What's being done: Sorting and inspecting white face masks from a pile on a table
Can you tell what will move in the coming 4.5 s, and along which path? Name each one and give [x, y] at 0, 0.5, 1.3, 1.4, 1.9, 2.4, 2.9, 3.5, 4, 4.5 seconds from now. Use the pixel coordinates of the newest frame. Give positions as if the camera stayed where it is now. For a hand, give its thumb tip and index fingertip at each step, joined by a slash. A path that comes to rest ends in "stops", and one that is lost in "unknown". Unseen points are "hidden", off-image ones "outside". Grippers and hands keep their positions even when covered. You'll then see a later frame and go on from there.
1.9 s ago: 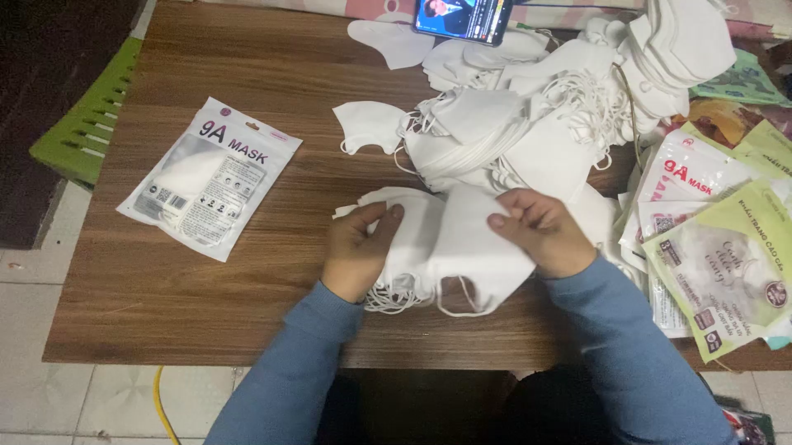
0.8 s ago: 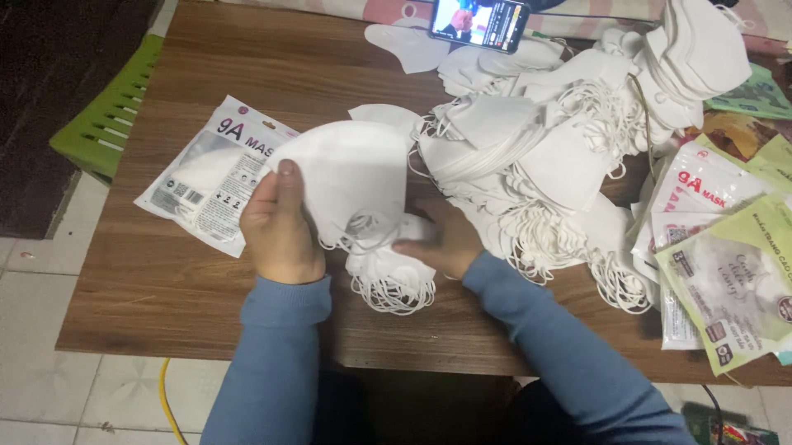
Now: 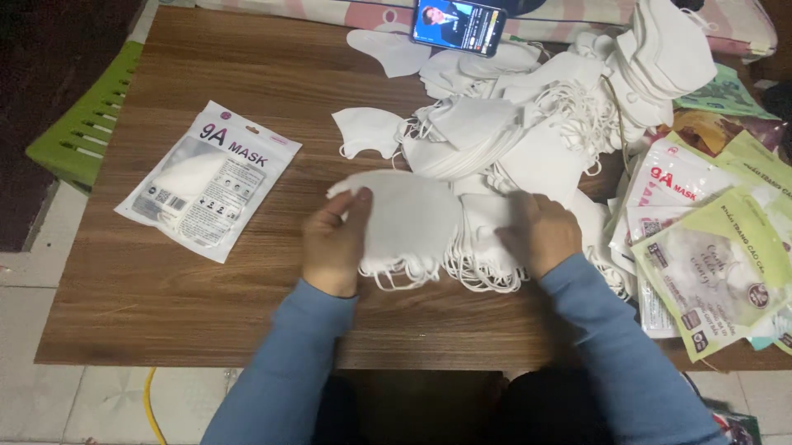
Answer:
stack of white face masks: [402, 222] [414, 236] [419, 252] [419, 252] [429, 252] [426, 254] [417, 251] [421, 262] [432, 256] [429, 259]
small pile of white face masks: [485, 235] [493, 208] stops
white face mask: hidden [496, 219] [449, 261] [449, 261] hidden hidden hidden hidden hidden hidden
white face mask: hidden hidden hidden hidden hidden [492, 227] [475, 261] [452, 270] hidden hidden
left hand: [370, 193]/[375, 195] [394, 205]/[395, 209] [429, 226]/[431, 225] [436, 230]/[427, 231] [414, 221]/[412, 224] [415, 220]/[412, 222] [422, 226]/[417, 227] [431, 232]/[426, 229] [422, 230]/[413, 226] [414, 227]/[414, 227]
right hand: [502, 236]/[516, 199] [515, 216]/[530, 209] [462, 240]/[468, 233] [457, 240]/[463, 234] [492, 236]/[502, 200] [503, 223]/[509, 206] [475, 235]/[473, 226] [455, 250]/[461, 243] [473, 228]/[478, 212] [493, 240]/[503, 197]

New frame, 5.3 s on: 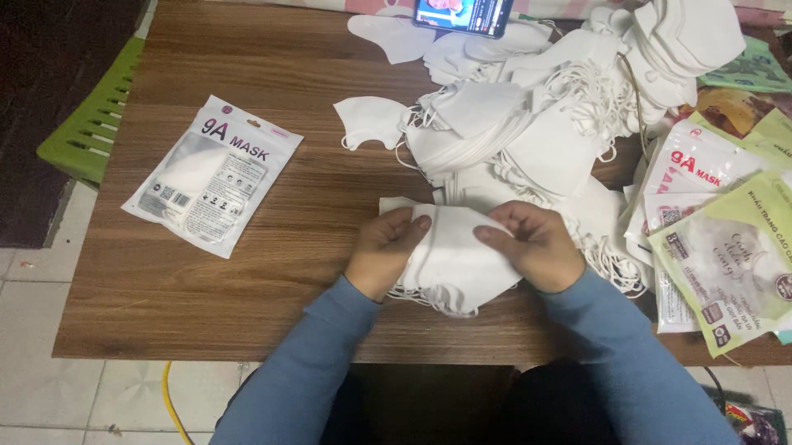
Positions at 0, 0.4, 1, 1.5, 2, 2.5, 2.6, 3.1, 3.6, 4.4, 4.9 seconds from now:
stack of white face masks: [427, 253] [437, 257] [453, 247] [401, 212] [409, 217] [427, 244] [431, 248] [420, 229] [426, 230] [427, 248] [438, 260]
white face mask: hidden hidden hidden [487, 217] [495, 214] [472, 253] [468, 258] hidden hidden hidden hidden
white face mask: hidden hidden hidden hidden hidden hidden hidden hidden [497, 219] [480, 251] [465, 265]
left hand: [431, 219]/[436, 215] [442, 228]/[444, 226] [440, 236]/[436, 186] [387, 207]/[391, 184] [401, 211]/[402, 192] [437, 228]/[439, 219] [446, 236]/[441, 225] [415, 211]/[418, 209] [415, 211]/[417, 211] [432, 225]/[437, 227] [451, 239]/[448, 239]
right hand: [476, 232]/[478, 226] [469, 239]/[473, 231] [460, 242]/[469, 213] [495, 234]/[503, 195] [521, 208]/[521, 194] [483, 227]/[487, 212] [473, 232]/[476, 222] [489, 226]/[496, 191] [500, 223]/[503, 205] [491, 220]/[493, 207] [473, 236]/[475, 226]

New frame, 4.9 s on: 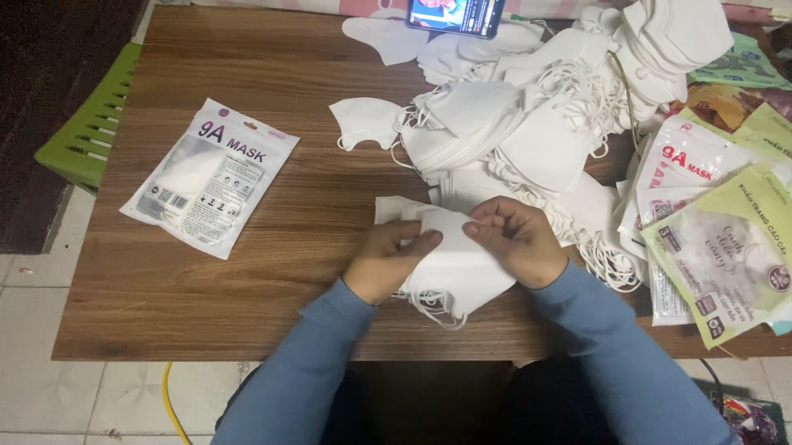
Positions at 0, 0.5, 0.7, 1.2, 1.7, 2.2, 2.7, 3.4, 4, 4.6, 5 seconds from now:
stack of white face masks: [433, 257] [436, 260] [434, 246] [414, 227] [409, 223] [418, 240] [435, 256] [321, 173] [341, 182] [413, 224] [412, 227]
small pile of white face masks: [394, 210] [394, 210] [394, 210] [394, 210] [394, 210] [394, 210] [394, 210] [393, 248] [443, 239] [488, 218] [488, 218]
white face mask: [460, 262] [455, 265] [443, 249] hidden hidden hidden hidden hidden hidden hidden hidden
white face mask: hidden hidden hidden [483, 217] [492, 216] [464, 248] [448, 262] hidden hidden hidden hidden
left hand: [445, 236]/[443, 236] [444, 237]/[445, 238] [423, 225]/[426, 227] [401, 205]/[407, 204] [395, 203]/[399, 203] [418, 219]/[423, 217] [439, 231]/[441, 233] [275, 159]/[287, 153] [303, 166]/[314, 159] [396, 195]/[402, 199] [397, 199]/[402, 201]
right hand: [467, 233]/[470, 224] [461, 235]/[464, 224] [475, 215]/[475, 209] [491, 235]/[496, 194] [506, 211]/[514, 198] [470, 223]/[471, 213] [457, 239]/[461, 228] [400, 235]/[410, 193] [445, 238]/[437, 192] [513, 199]/[519, 188] [517, 194]/[525, 182]

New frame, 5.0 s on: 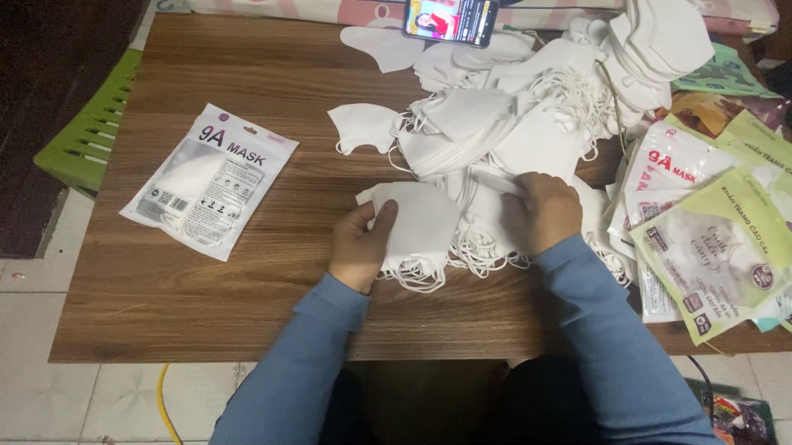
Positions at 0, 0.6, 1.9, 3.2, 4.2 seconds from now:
stack of white face masks: [412, 229] [415, 233] [426, 240] stops
white face mask: [497, 204] [491, 230] hidden hidden hidden
left hand: [397, 201]/[402, 203] [411, 204]/[408, 209] [412, 211]/[418, 217] stops
right hand: [512, 197]/[520, 185] [490, 209]/[493, 196] [509, 208]/[520, 180] [510, 205]/[519, 187] [510, 209]/[517, 186]

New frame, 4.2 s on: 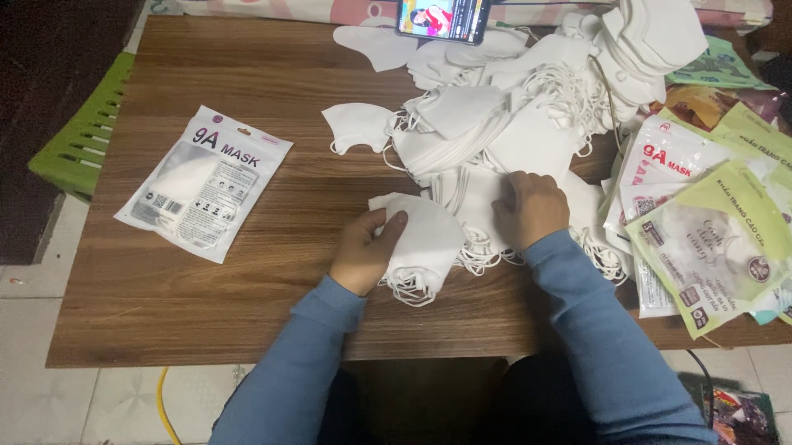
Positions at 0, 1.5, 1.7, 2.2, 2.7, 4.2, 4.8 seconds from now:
white face mask: [489, 208] [455, 244] [447, 250] [444, 255] hidden hidden hidden
white face mask: hidden hidden hidden hidden [490, 208] [498, 195] [444, 252]
left hand: [410, 215]/[414, 216] [412, 218]/[420, 221] [415, 218]/[421, 223] [428, 227]/[434, 233] [413, 223]/[416, 229] [409, 217]/[408, 220] [416, 220]/[419, 221]
right hand: [505, 206]/[512, 184] [460, 236]/[457, 207] [450, 239]/[450, 213] [446, 242]/[444, 221] [498, 207]/[507, 180] [533, 162]/[541, 160] [450, 223]/[451, 211]

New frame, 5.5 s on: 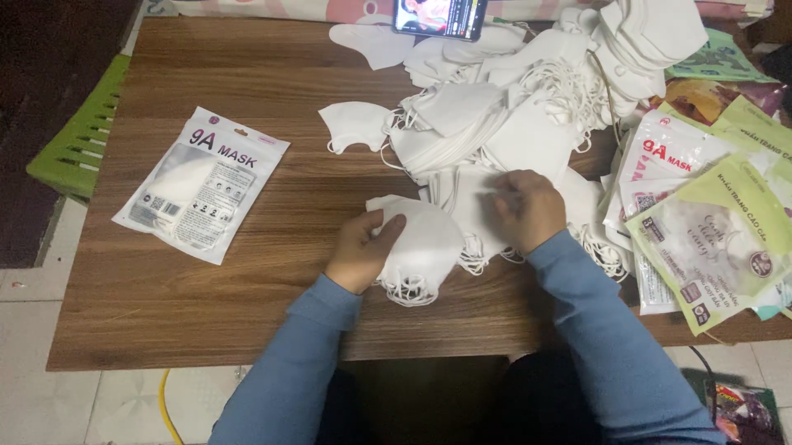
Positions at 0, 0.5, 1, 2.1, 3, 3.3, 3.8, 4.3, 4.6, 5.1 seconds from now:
white face mask: [485, 208] [486, 206] [503, 184] [436, 252] hidden hidden hidden hidden hidden hidden
white face mask: hidden hidden hidden hidden [484, 206] [496, 191] [441, 247] [436, 249] hidden hidden
right hand: [496, 198]/[498, 183] [501, 205]/[506, 188] [543, 159]/[556, 152] [451, 211]/[453, 199] [495, 199]/[499, 185] [529, 165]/[538, 159] [447, 219]/[452, 209] [445, 220]/[448, 211] [493, 206]/[504, 184] [489, 208]/[503, 186]

